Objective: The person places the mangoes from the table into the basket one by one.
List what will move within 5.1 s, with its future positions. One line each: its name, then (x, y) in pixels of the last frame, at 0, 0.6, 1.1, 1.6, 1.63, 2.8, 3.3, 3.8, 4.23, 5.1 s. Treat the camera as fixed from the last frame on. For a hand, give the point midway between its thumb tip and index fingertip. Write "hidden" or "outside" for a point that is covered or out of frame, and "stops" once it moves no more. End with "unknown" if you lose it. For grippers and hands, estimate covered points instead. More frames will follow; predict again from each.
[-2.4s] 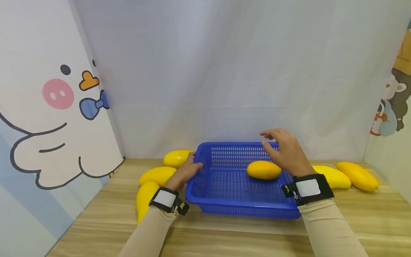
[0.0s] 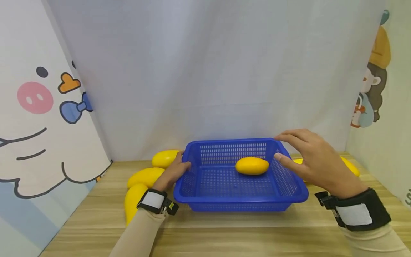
large yellow mango: (302, 167) (302, 167) (302, 167) (302, 167) (302, 167) (302, 167) (302, 167) (313, 169) (313, 171) (313, 173)
right hand: (270, 148) (279, 143) (291, 141) (295, 143) (295, 143) (290, 151) (287, 157) (285, 159) (286, 160) (284, 168)

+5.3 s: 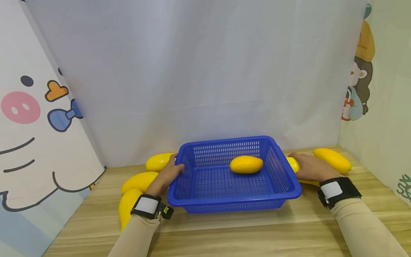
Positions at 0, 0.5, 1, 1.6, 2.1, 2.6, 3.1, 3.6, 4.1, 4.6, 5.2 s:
large yellow mango: (302, 169) (302, 163) (304, 156) (303, 150) (299, 144) (295, 143) (289, 143) (281, 142) (276, 142) (268, 145) (261, 145)
right hand: (279, 165) (281, 157) (286, 151) (285, 145) (282, 140) (277, 140) (273, 140) (265, 139) (261, 140) (254, 142) (248, 143)

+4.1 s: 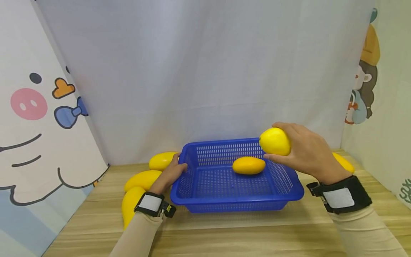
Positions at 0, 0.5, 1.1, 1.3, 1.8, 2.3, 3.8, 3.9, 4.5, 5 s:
large yellow mango: (279, 143) (271, 146) (263, 146) (263, 145) (255, 143) (252, 140) (241, 136) (241, 137) (239, 146) (240, 151)
right hand: (264, 141) (257, 143) (251, 144) (250, 143) (243, 142) (240, 139) (229, 135) (229, 136) (227, 144) (227, 150)

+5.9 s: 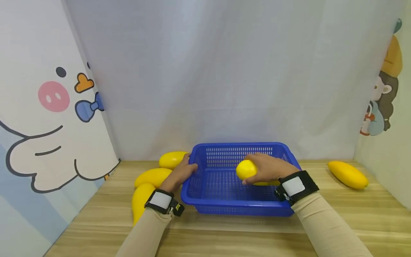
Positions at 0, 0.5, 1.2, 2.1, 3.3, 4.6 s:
large yellow mango: (254, 172) (256, 181) (258, 187) (257, 190) (257, 189) (262, 190)
right hand: (239, 170) (241, 178) (241, 182) (241, 184) (240, 184) (235, 161)

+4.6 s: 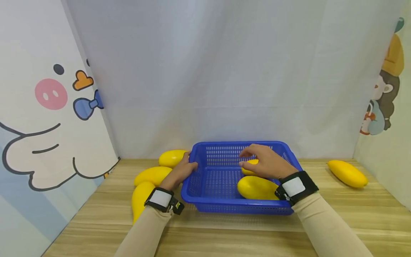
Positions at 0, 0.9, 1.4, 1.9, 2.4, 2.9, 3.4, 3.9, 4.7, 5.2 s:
right hand: (235, 160) (240, 154) (238, 155) (245, 154) (243, 163) (258, 160) (268, 155) (278, 151) (296, 143) (298, 142)

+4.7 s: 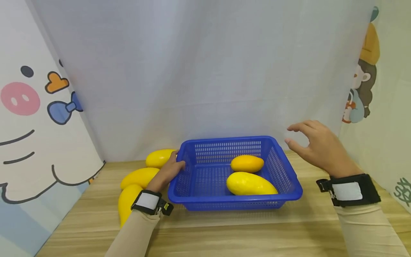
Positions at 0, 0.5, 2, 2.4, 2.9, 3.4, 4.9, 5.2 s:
right hand: (280, 136) (283, 135) (296, 136) (301, 138) (302, 138) (306, 141) (314, 150) (313, 154)

